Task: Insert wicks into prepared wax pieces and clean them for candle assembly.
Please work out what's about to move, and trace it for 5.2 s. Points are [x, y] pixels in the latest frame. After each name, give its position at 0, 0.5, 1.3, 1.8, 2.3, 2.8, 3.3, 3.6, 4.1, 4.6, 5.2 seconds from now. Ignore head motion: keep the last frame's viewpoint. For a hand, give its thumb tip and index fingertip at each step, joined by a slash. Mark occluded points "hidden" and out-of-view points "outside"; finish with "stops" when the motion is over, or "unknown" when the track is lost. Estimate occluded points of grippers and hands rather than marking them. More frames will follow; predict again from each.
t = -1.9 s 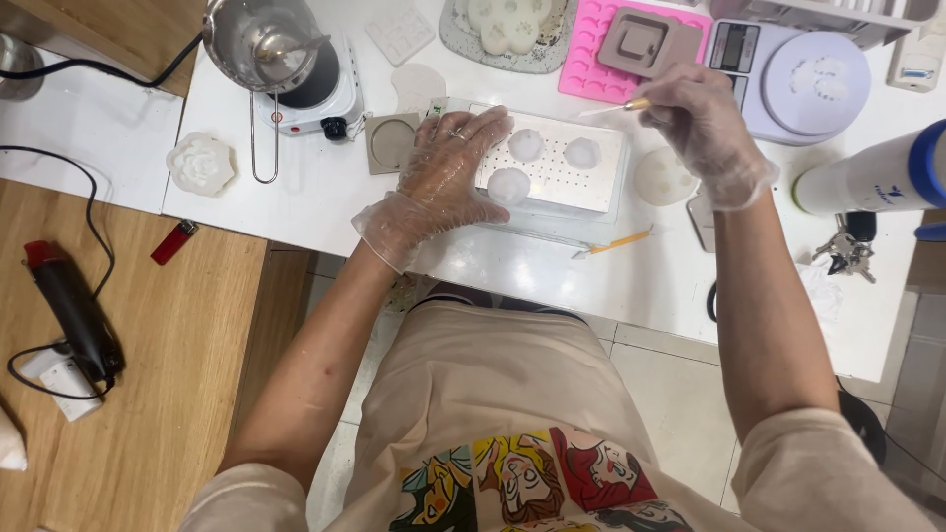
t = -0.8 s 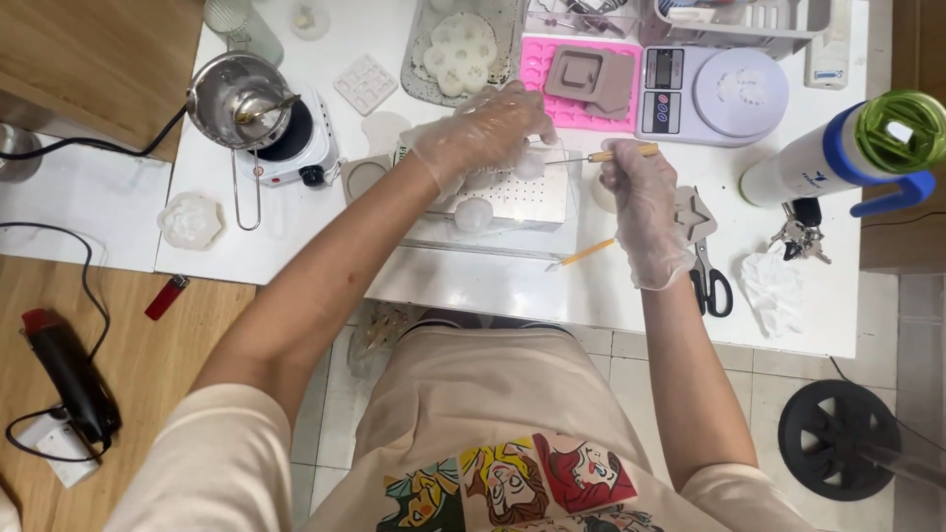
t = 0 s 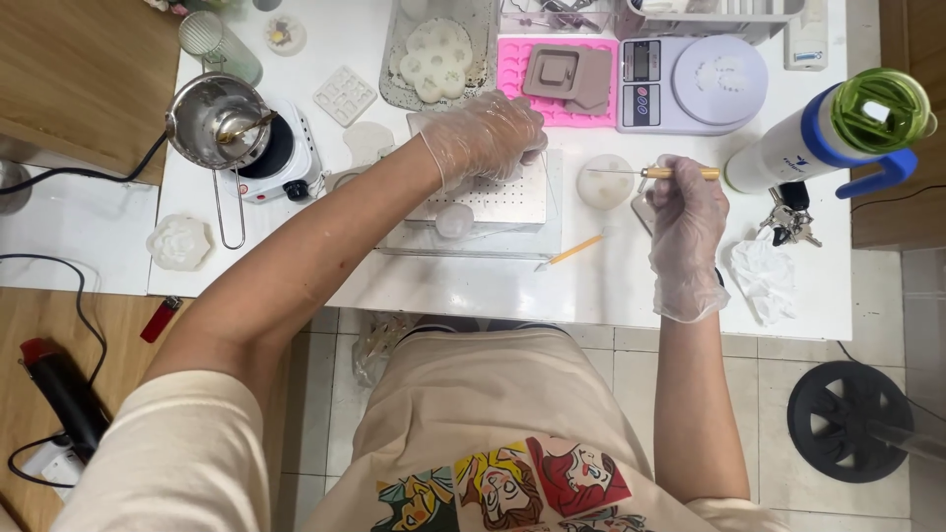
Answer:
wooden-handled needle tool: [653, 173] [639, 181] [617, 178] [615, 178] [610, 177] [613, 179] [633, 201] [632, 203] [569, 210] [537, 269] hidden
thin translucent white wax piece: hidden hidden [509, 167] [506, 163] [503, 156] [500, 147] [496, 136] [461, 145] [433, 202] [383, 275] [450, 364]
left hand: [506, 165]/[519, 163] [510, 158]/[518, 158] [499, 162]/[513, 159] [501, 167]/[510, 153] [491, 155]/[503, 155] [496, 164]/[500, 155] [491, 147]/[483, 146] [461, 148]/[475, 159] [447, 209]/[450, 188] [457, 267]/[467, 285] [418, 316]/[446, 277]
right hand: [690, 162]/[670, 163] [678, 165]/[656, 169] [651, 162]/[630, 168] [647, 162]/[626, 166] [641, 162]/[619, 166] [648, 163]/[624, 167] [643, 196]/[640, 196] [631, 207]/[637, 201] [558, 243]/[564, 203] [554, 266]/[572, 192] [520, 307]/[484, 285]

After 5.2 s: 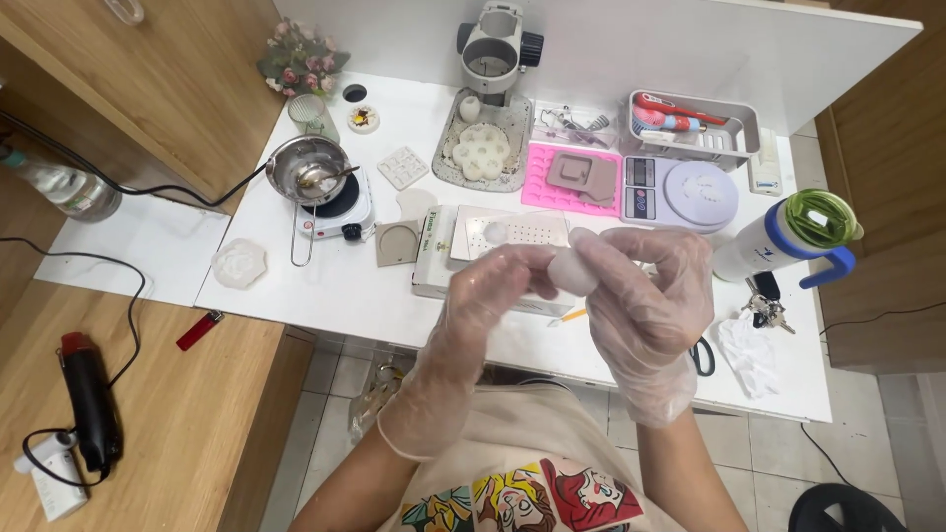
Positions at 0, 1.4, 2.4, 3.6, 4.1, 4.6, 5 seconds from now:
left hand: [528, 270]/[544, 253] [547, 275]/[553, 272] [555, 281]/[564, 274] [556, 281]/[563, 277] stops
right hand: [592, 277]/[585, 240] [588, 269]/[576, 253] [583, 272]/[573, 255] [581, 265]/[578, 253] [586, 268]/[567, 265] [584, 266]/[577, 248] [577, 267]/[569, 251]

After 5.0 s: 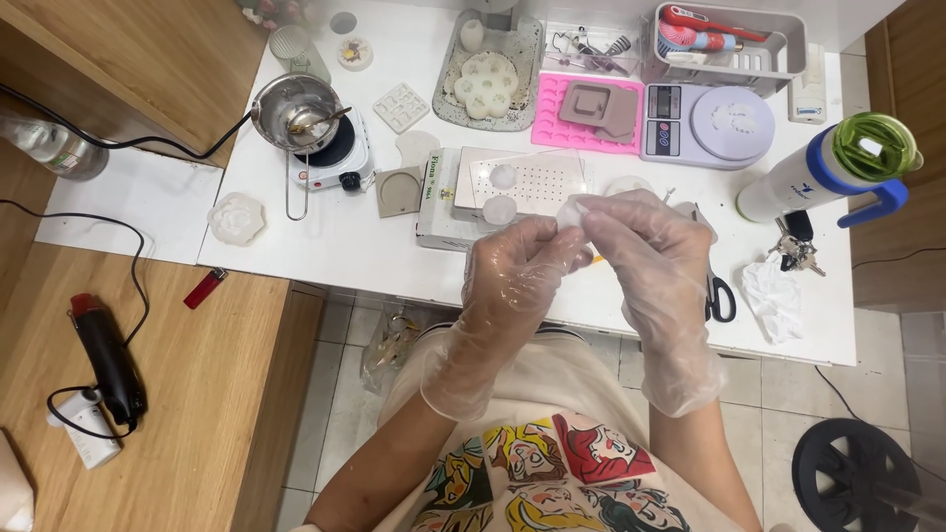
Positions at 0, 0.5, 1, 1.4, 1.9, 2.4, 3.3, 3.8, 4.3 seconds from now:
thin translucent white wax piece: [572, 214] [560, 208] [556, 202] [566, 204] [563, 205] [576, 201] [567, 201] [565, 198] [572, 205]
left hand: [574, 238]/[581, 239] [565, 225]/[573, 217] [557, 212]/[571, 213] [568, 219]/[578, 216] [566, 221]/[575, 216] [573, 226]/[579, 212] [567, 216]/[581, 209] stops
right hand: [590, 223]/[581, 205] [577, 229]/[575, 196] [579, 230]/[580, 197] [584, 224]/[589, 199] [583, 230]/[589, 200] [595, 226]/[599, 190] [585, 224]/[588, 204] [579, 234]/[579, 208] [582, 234]/[597, 199]

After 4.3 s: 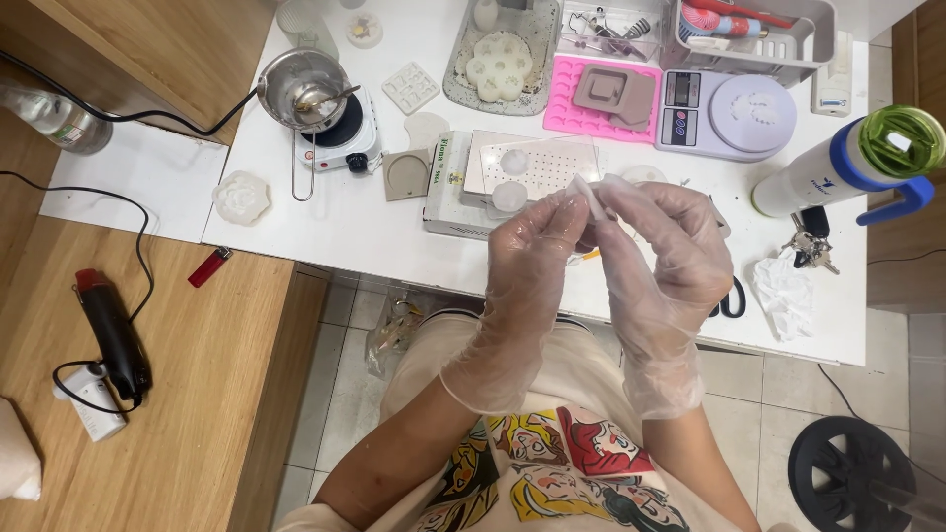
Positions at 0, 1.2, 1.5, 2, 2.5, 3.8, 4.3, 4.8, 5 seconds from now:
thin translucent white wax piece: [587, 197] [591, 190] [588, 186] [586, 191] [587, 187] [582, 187] [559, 197] [578, 199] [548, 191]
left hand: [575, 204]/[596, 202] [590, 214]/[600, 205] [583, 211]/[595, 203] [582, 211]/[591, 203] [585, 211]/[595, 197] [573, 206]/[595, 189] [554, 199]/[579, 190] [488, 195]/[580, 168] [476, 223]/[552, 143]
right hand: [597, 228]/[614, 192] [611, 214]/[627, 209] [608, 214]/[611, 202] [598, 224]/[609, 200] [603, 219]/[606, 196] [601, 229]/[589, 206] [600, 220]/[614, 177] [588, 205]/[593, 179] [556, 241]/[563, 179]

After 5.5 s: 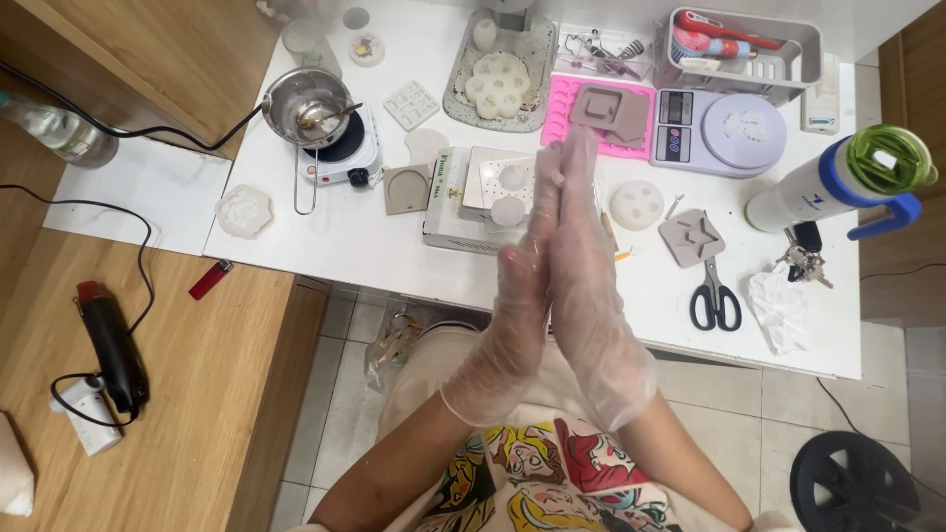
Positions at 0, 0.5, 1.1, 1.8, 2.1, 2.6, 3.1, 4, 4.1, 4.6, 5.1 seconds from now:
thin translucent white wax piece: [559, 179] [532, 197] [523, 199] [430, 219] [436, 225] [473, 193] [486, 193] [490, 193] [490, 193] [490, 166] [502, 159]
thin translucent white wax piece: [513, 177] [513, 177] [513, 177] [513, 177] [513, 177] [513, 177] [510, 170] [508, 168] [506, 166] [516, 141] [533, 142]
left hand: [485, 249]/[540, 158] [470, 244]/[525, 163] [528, 214]/[532, 193] [444, 225]/[449, 220] [443, 232]/[452, 227] [479, 199]/[483, 199] [491, 199]/[495, 194] [495, 199]/[499, 194] [495, 198]/[499, 193] [495, 176]/[499, 165] [509, 172]/[507, 162]
right hand: [563, 195]/[580, 136] [533, 234]/[563, 163] [569, 246]/[555, 181] [570, 222]/[577, 187] [589, 193]/[589, 172] [528, 185]/[538, 165] [520, 180]/[532, 174] [510, 171]/[525, 182] [509, 169]/[524, 182] [533, 151]/[537, 150] [554, 158]/[563, 151]

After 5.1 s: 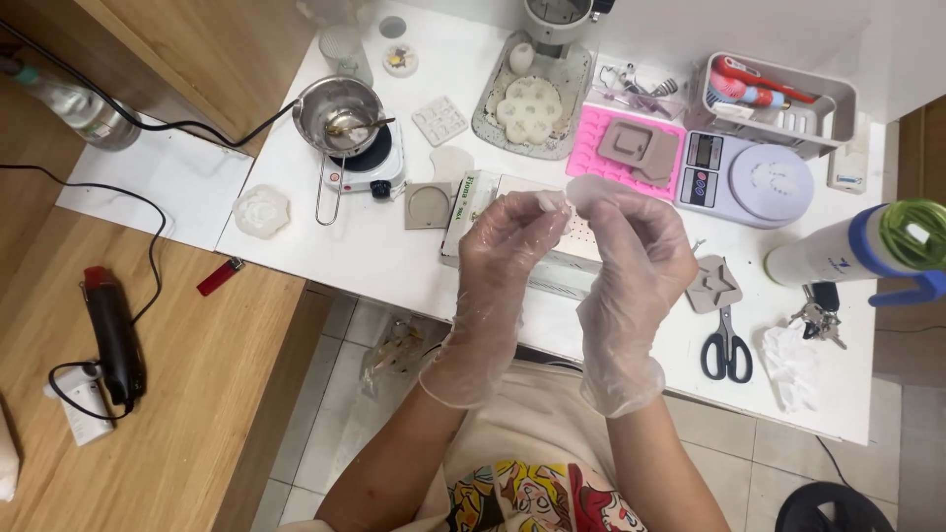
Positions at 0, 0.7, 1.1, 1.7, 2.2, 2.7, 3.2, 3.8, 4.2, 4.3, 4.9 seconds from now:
thin translucent white wax piece: [547, 202] [551, 221] [565, 221] [576, 227] [580, 236] [585, 245] [585, 262] [603, 272] [596, 267] [597, 266] hidden
thin translucent white wax piece: [590, 195] [592, 232] [589, 237] [595, 233] [606, 226] [596, 238] [596, 255] [611, 267] [606, 266] [608, 263] [588, 237]
left hand: [554, 217]/[552, 206] [560, 242]/[560, 206] [570, 246]/[570, 208] [580, 246]/[582, 228] [596, 268]/[590, 218] [580, 261]/[578, 238] [577, 273]/[573, 249] [602, 298]/[594, 279] [591, 297]/[585, 277] [595, 299]/[589, 275] [595, 278]/[577, 259]
right hand: [603, 208]/[613, 202] [618, 239]/[627, 226] [597, 247]/[608, 238] [610, 246]/[620, 234] [625, 240]/[635, 228] [619, 259]/[618, 244] [600, 268]/[608, 247] [613, 285]/[622, 264] [598, 277]/[615, 265] [599, 270]/[623, 251] [587, 280]/[591, 248]

